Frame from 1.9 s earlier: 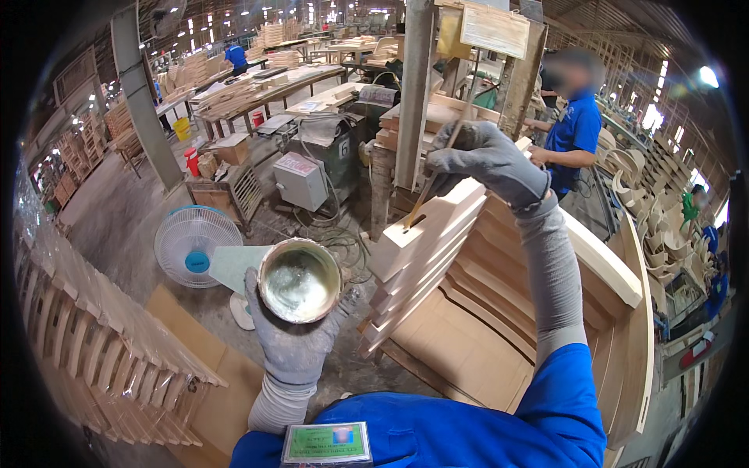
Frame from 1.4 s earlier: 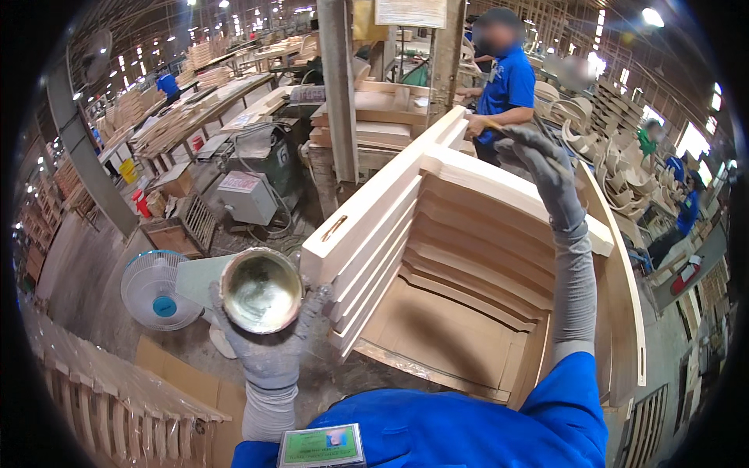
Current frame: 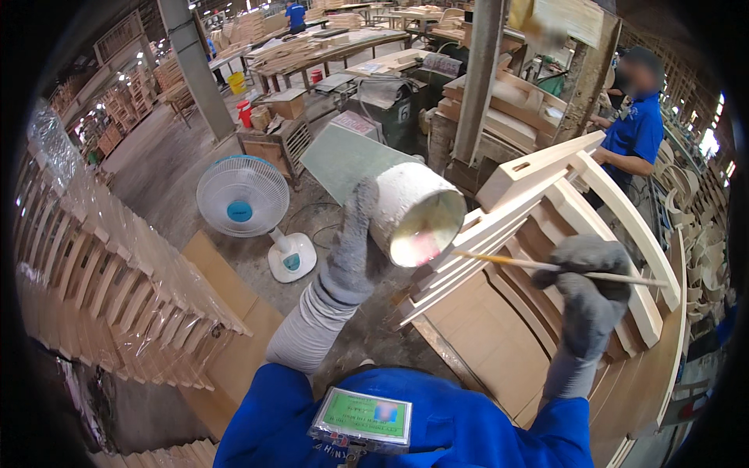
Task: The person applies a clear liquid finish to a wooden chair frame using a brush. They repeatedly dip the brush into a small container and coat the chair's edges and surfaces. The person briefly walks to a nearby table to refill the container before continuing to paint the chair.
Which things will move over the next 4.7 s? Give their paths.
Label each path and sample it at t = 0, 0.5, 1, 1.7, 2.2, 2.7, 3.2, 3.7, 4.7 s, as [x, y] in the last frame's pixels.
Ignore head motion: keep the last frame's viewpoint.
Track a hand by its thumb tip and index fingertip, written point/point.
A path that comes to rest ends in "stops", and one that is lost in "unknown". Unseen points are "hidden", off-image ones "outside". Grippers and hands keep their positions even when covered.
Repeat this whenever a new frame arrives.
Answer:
white glue cup with green base plate: [414, 214] [368, 224] [359, 212] [381, 228] [365, 245] [347, 252] [344, 252] [342, 253] [335, 258]
thin long-handled brush: [559, 269] [474, 269] [442, 316] [474, 315] [516, 178] [508, 182] [522, 168] [522, 167] [508, 172]
left hand: [357, 188]/[408, 176] [308, 217]/[350, 184] [301, 218]/[328, 186] [336, 239]/[359, 209] [316, 229]/[359, 214] [297, 236]/[340, 219] [295, 237]/[335, 218] [295, 238]/[335, 218] [282, 244]/[325, 225]
right hand: [558, 284]/[573, 258] [448, 272]/[454, 246] [440, 332]/[448, 332] [471, 324]/[482, 307] [520, 157]/[518, 164] [508, 157]/[505, 166] [521, 145]/[523, 159] [517, 146]/[517, 158] [495, 181]/[494, 178]

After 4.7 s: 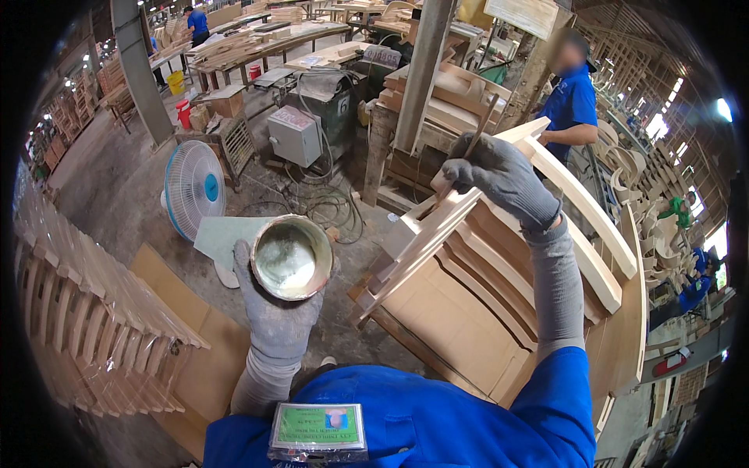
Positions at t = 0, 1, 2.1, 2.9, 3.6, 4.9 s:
white glue cup with green base plate: [291, 257] [285, 290] outside outside [560, 457] outside
thin long-handled brush: [463, 158] [474, 152] outside outside [633, 430] [648, 372]
left hand: [236, 249]/[278, 224] [229, 293]/[266, 247] outside outside outside/[554, 451] outside
right hand: [452, 167]/[449, 164] [462, 167]/[452, 165] outside outside [642, 428]/[640, 418] [659, 372]/[650, 358]

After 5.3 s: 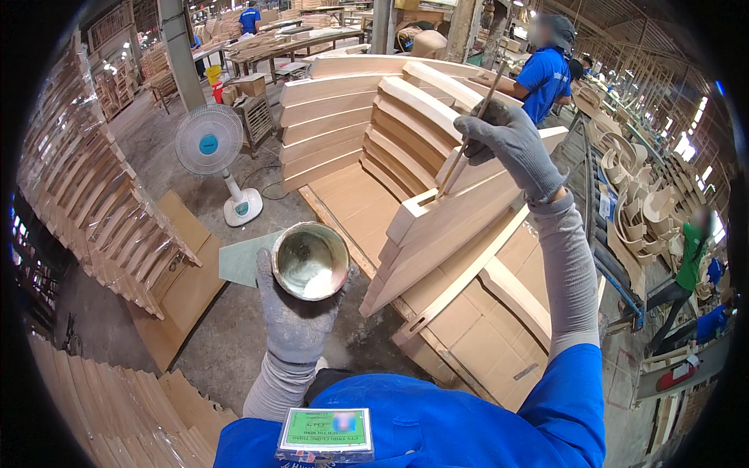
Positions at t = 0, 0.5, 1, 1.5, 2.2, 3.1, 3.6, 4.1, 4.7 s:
white glue cup with green base plate: [310, 262] [304, 261] [304, 261] [302, 259] [309, 265] [383, 272] [255, 243] [243, 226] [201, 210]
thin long-handled brush: [470, 131] [457, 135] [449, 141] [450, 141] [480, 144] [497, 307] [542, 368] [533, 371] hidden
left hand: [260, 257]/[295, 232] [256, 259]/[289, 233] [255, 259]/[289, 234] [250, 259]/[286, 232] [256, 266]/[290, 236] [340, 257]/[366, 228] [281, 246]/[260, 216] [268, 239]/[249, 207] [214, 215]/[207, 192]
right hand: [460, 116]/[465, 124] [446, 126]/[451, 132] [437, 150]/[440, 152] [441, 146]/[442, 148] [479, 148]/[471, 136] [490, 319]/[503, 314] [535, 364]/[547, 354] [522, 371]/[528, 369] [523, 369]/[525, 369]

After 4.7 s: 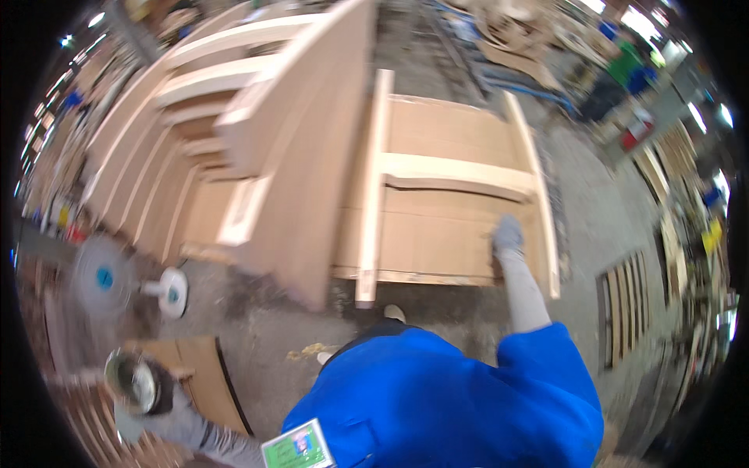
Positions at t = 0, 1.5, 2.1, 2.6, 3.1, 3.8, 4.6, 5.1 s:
white glue cup with green base plate: [135, 381] [80, 369] [64, 328] [60, 323] [53, 317] [58, 215] [76, 179] [71, 206]
thin long-handled brush: hidden [193, 179] [86, 223] [74, 226] [63, 217] [97, 132] [83, 158] [80, 164]
left hand: [143, 374]/[123, 361] [89, 355]/[78, 364] [73, 321]/[61, 326] [58, 334]/[61, 320] [52, 319]/[56, 318] [64, 209]/[58, 217] [70, 184]/[74, 176] [66, 214]/[69, 212]
right hand: [500, 227]/[503, 226] [186, 182]/[192, 159] [83, 228]/[89, 216] [72, 227]/[75, 220] [63, 220]/[64, 214] [94, 132]/[100, 125] [83, 157]/[83, 158] [79, 166]/[79, 167]

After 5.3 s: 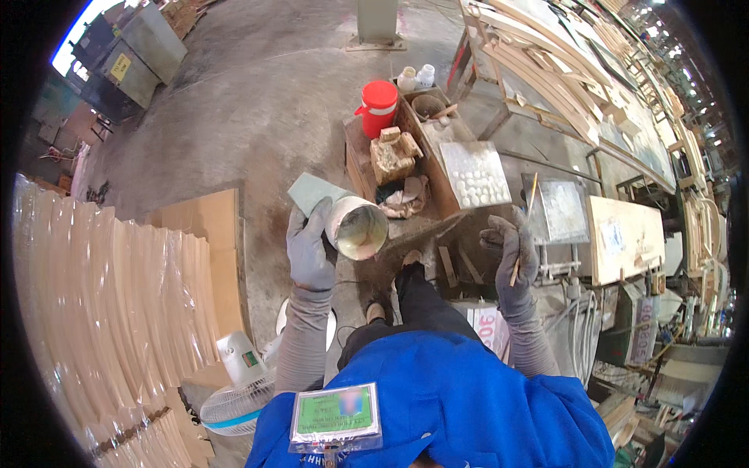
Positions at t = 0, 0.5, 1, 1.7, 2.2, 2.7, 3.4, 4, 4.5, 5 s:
white glue cup with green base plate: [355, 227] [393, 145] [400, 142] stops
thin long-handled brush: [524, 229] [534, 175] [468, 133] [454, 109] [470, 114] [478, 188] [373, 310] [389, 266] [388, 236] [322, 271]
flat wooden stirring stick: [444, 112] [444, 112] [444, 112] [438, 116] [432, 110] [455, 147] [396, 275] [421, 234] [393, 216] [367, 245]
crumpled beige and dark green rag: [403, 201] [403, 201] [403, 201] [403, 201] [403, 201] [403, 201] [418, 199] [419, 193] [438, 217] [440, 225]
left hand: [323, 203]/[327, 191] [388, 126]/[386, 123] [403, 132]/[409, 125] [337, 98]/[346, 95] [367, 92]/[378, 93] [368, 194]/[385, 194] [405, 198]/[422, 188] [427, 179]/[438, 188] [440, 231]/[442, 231] [452, 240]/[457, 238]
right hand: [512, 235]/[519, 210] [524, 182]/[520, 166] [464, 152]/[457, 138] [442, 125]/[442, 123] [439, 126]/[442, 123] [439, 178]/[449, 173] [370, 287]/[380, 291] [389, 240]/[402, 249] [388, 215]/[402, 225] [333, 245]/[347, 256]

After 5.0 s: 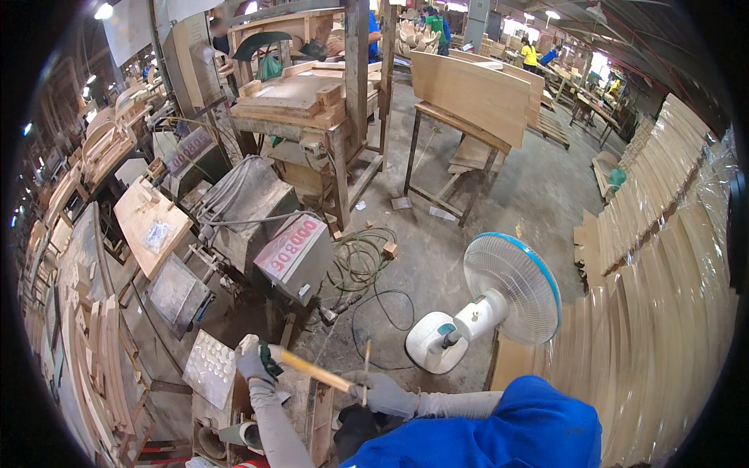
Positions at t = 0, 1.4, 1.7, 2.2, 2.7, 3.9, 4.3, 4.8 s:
white glue cup with green base plate: [249, 435] [249, 435] [249, 435] [249, 435] [249, 435] [215, 417] [198, 407] [211, 388]
thin long-handled brush: [366, 372] [358, 388] [374, 353] [327, 349] [325, 348] [269, 451] [232, 373] [247, 366]
flat wooden stirring stick: [316, 372] [331, 389] [329, 372] [286, 380] [309, 366] [272, 457] [270, 447] [238, 386]
crumpled beige and dark green rag: [258, 355] [286, 364] [261, 381] [272, 392] stops
left hand: [256, 338]/[252, 337] [289, 362]/[278, 360] [272, 371]/[248, 382] [286, 380]/[293, 376] [227, 425]/[207, 422] [190, 404]/[212, 387] [180, 399]/[186, 374] [228, 398]/[185, 362]
right hand: [345, 387]/[340, 375] [338, 390]/[334, 384] [359, 372]/[360, 367] [318, 361]/[315, 353] [312, 362]/[308, 353] [288, 458]/[259, 458] [269, 445]/[242, 440] [218, 393]/[209, 369]

